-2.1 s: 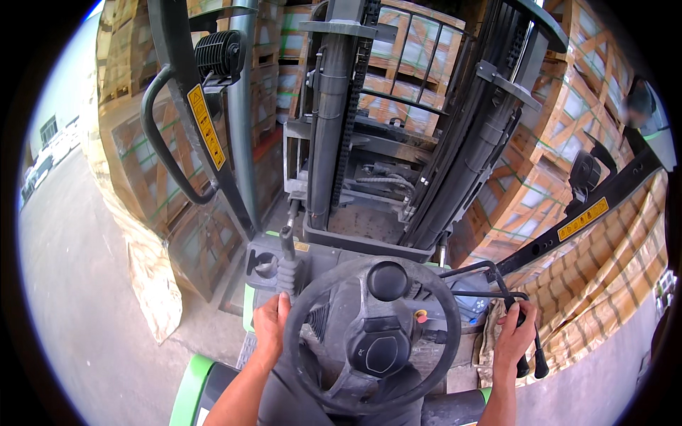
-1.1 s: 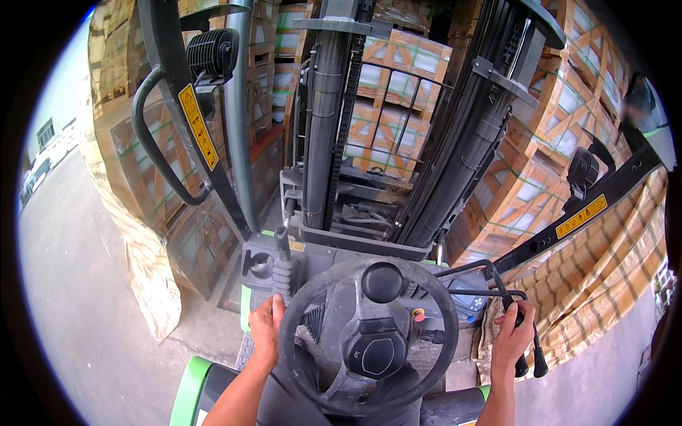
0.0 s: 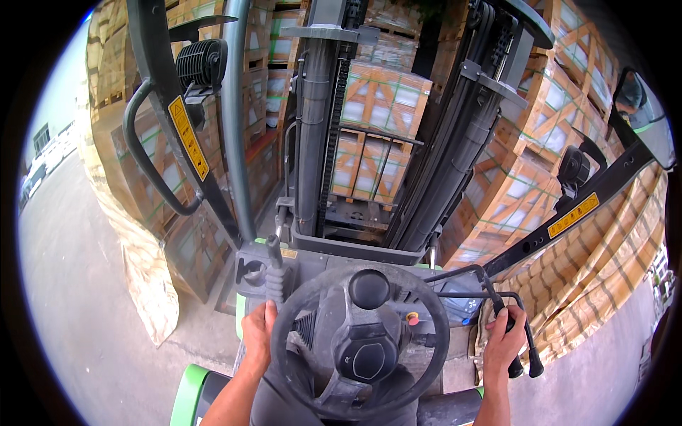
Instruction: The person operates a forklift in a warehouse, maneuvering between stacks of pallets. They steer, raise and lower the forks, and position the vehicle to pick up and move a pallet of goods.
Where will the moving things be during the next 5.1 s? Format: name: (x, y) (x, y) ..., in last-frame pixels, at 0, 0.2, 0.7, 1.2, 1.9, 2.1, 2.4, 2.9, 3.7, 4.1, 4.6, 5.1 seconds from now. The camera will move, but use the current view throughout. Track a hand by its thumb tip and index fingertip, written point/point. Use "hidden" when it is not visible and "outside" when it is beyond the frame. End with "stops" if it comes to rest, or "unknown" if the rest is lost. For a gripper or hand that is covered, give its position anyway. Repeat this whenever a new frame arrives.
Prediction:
black steering wheel with knob: (360, 342) (360, 342) (360, 342) (360, 342) (360, 342) (360, 342) (360, 342) (360, 342) (360, 342) (360, 342) (356, 354) (356, 357)
black hydraulic lift lever: (504, 316) (503, 317) (503, 323) (510, 324) (504, 339) (487, 375) (482, 377) (477, 385) (490, 372) (509, 389) stops
stack of two wooden crates with green straps: (377, 134) (375, 138) (370, 150) (371, 175) (395, 194) (387, 177) (384, 151) (383, 148) (384, 147) (374, 152) stops
left hand: (270, 302)/(272, 318) (269, 303)/(272, 320) (268, 305)/(271, 323) (259, 306)/(263, 322) (250, 309)/(254, 316) (250, 312)/(254, 315) (255, 306)/(259, 322) (259, 306)/(263, 320) (259, 310)/(262, 327) (270, 312)/(265, 324) (269, 319)/(267, 334) (270, 324)/(270, 339)
right hand: (504, 311)/(506, 308) (504, 312)/(506, 310) (506, 318)/(506, 317) (515, 316)/(514, 315) (503, 333)/(506, 329) (486, 372)/(493, 363) (475, 376)/(484, 368) (469, 383)/(479, 374) (478, 371)/(490, 361) (432, 387)/(452, 369) (333, 287)/(341, 277) (341, 283)/(345, 278)

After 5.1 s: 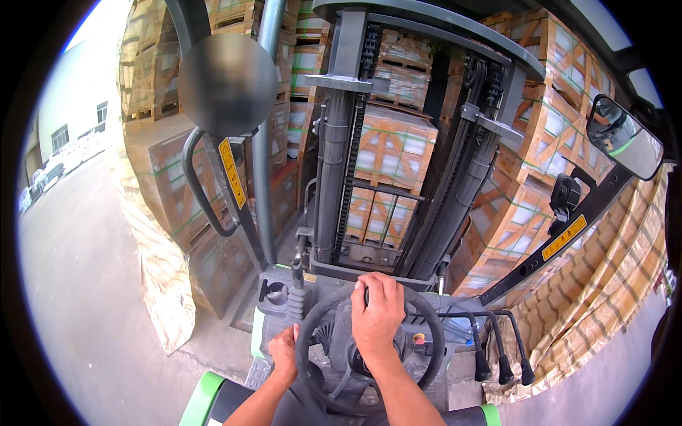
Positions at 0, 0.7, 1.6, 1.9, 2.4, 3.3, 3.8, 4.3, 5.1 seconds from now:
black steering wheel with knob: (369, 349) (375, 345) (370, 350) (374, 355) (378, 356) (374, 356) (375, 358) (371, 363) (368, 366)
left hand: (296, 326)/(295, 340) (307, 323)/(306, 333) (292, 330)/(292, 345) (296, 335)/(294, 349) (294, 332)/(293, 349) (284, 332)/(282, 350) (276, 330)/(274, 349) (270, 331)/(267, 347) (258, 339)/(258, 342)
right hand: (361, 283)/(364, 278) (340, 292)/(341, 287) (354, 420)/(357, 416) (361, 424)/(364, 420) (360, 425)/(362, 421) outside outside outside outside

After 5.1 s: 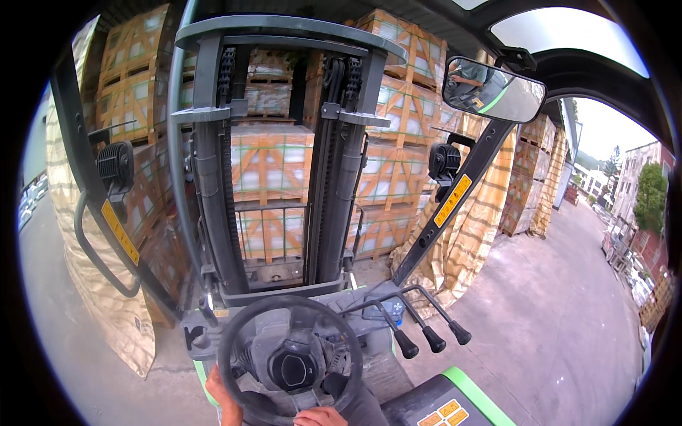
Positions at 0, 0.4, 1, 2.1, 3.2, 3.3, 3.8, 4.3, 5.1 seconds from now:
black steering wheel with knob: (290, 361) (288, 363) (272, 360) (261, 361) (248, 359) (247, 359) (229, 353) (218, 351) (218, 352)
stack of two wooden crates with green straps: (271, 202) (266, 200) (243, 203) (261, 198) (231, 204) (232, 205) (231, 201) (229, 198) (226, 202)
left hand: (221, 367)/(222, 368) (220, 364)/(222, 373) (212, 361)/(217, 375) (202, 362)/(204, 369) (201, 356)/(204, 370) (201, 355)/(204, 369) (198, 358)/(198, 361) (196, 354)/(198, 356) (186, 348)/(188, 357)
right hand: outside/(300, 421) outside/(293, 423) outside/(243, 421) outside/(226, 421) (254, 425)/(251, 420) (268, 419)/(267, 413) (275, 325)/(275, 320) (174, 310)/(173, 300) (240, 400)/(240, 395)

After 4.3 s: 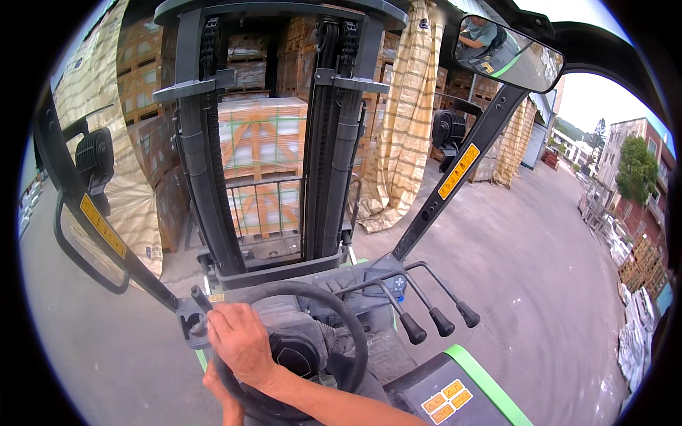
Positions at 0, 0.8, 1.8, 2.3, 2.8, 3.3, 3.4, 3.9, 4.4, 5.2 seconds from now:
black steering wheel with knob: (290, 354) (272, 353) (256, 350) (250, 346) (248, 346) (255, 350) (257, 351) (252, 356) (236, 360) (257, 357)
stack of two wooden crates with green straps: (264, 175) (244, 177) (232, 179) (233, 178) (229, 179) (227, 184) (225, 185) (193, 204) (178, 219) (214, 201)
left hand: (225, 359)/(225, 360) (211, 355)/(214, 364) (207, 353)/(206, 359) (199, 349)/(202, 352) (198, 346)/(201, 350) (206, 355)/(207, 358) (205, 350)/(208, 360) (211, 348)/(216, 361) (208, 341)/(217, 353) (203, 331)/(208, 343)
right hand: (216, 325)/(214, 314) (318, 393)/(321, 388) (190, 379)/(186, 371) (221, 411)/(218, 406) (218, 409)/(215, 404) (228, 413)/(223, 408) (231, 414)/(226, 409) (239, 415)/(237, 411) (207, 393)/(200, 387) (300, 331)/(302, 329)

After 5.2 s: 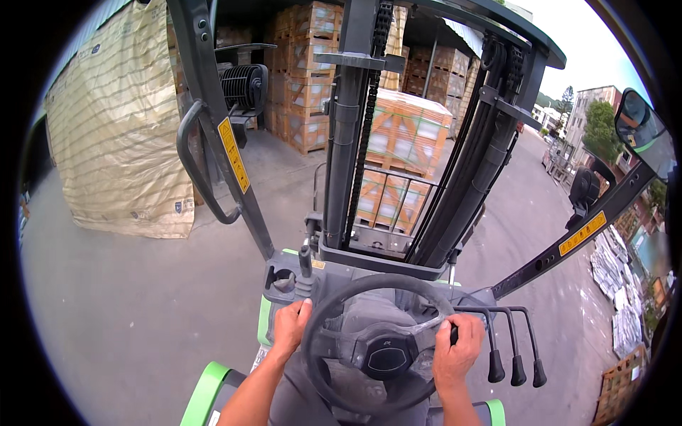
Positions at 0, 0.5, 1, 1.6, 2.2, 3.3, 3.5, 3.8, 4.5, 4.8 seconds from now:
black steering wheel with knob: (382, 345) (374, 341) (376, 348) (368, 348) (367, 346) (364, 334) (361, 330) (355, 329) (337, 327) (329, 329)
stack of two wooden crates with green straps: (399, 169) (384, 169) (352, 175) (360, 177) (375, 181) (399, 186) (395, 181) (384, 175) (368, 173) (358, 171)
left hand: (309, 299)/(305, 314) (313, 291)/(311, 305) (373, 380)/(373, 384) (356, 385)/(356, 383) (352, 391)/(352, 387) (334, 379)/(330, 384) (334, 377)/(332, 378) (336, 376)/(337, 370) (336, 367)/(338, 366) (334, 359)/(336, 360)
right hand: (443, 327)/(449, 325) (301, 369)/(303, 364) (427, 380)/(435, 374) (408, 287)/(412, 286) (324, 396)/(329, 394) (288, 304)/(293, 303) (287, 300)/(292, 297) (290, 297)/(292, 294) (296, 296)/(296, 293) (316, 279)/(317, 277)

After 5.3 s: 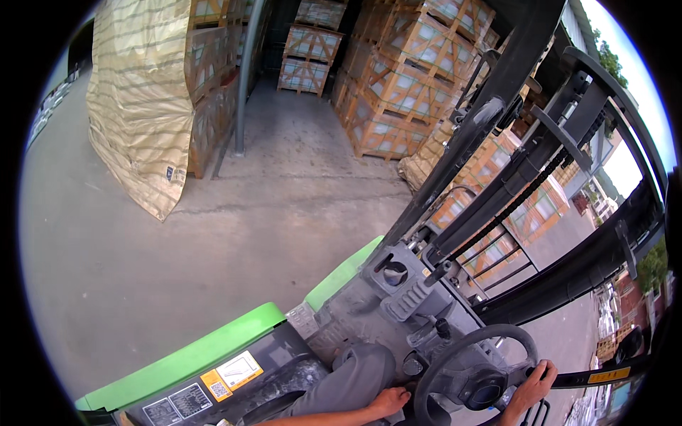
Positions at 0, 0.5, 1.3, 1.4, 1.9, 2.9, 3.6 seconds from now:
black steering wheel with knob: (476, 382) (451, 370) (449, 338) stops
stack of two wooden crates with green straps: (516, 228) (510, 230) (528, 235) (528, 233) (525, 252) (521, 261) (526, 259)
left hand: (406, 393)/(403, 395) (394, 383)/(391, 386) (419, 271)/(418, 279) (427, 277)/(416, 284) (418, 270)/(403, 280) (420, 268)/(407, 276) (405, 270)/(404, 276)
right hand: (541, 367)/(540, 368) (480, 419)/(481, 421) (475, 420)/(481, 419) outside outside (531, 424)/outside (531, 421)/(525, 425)

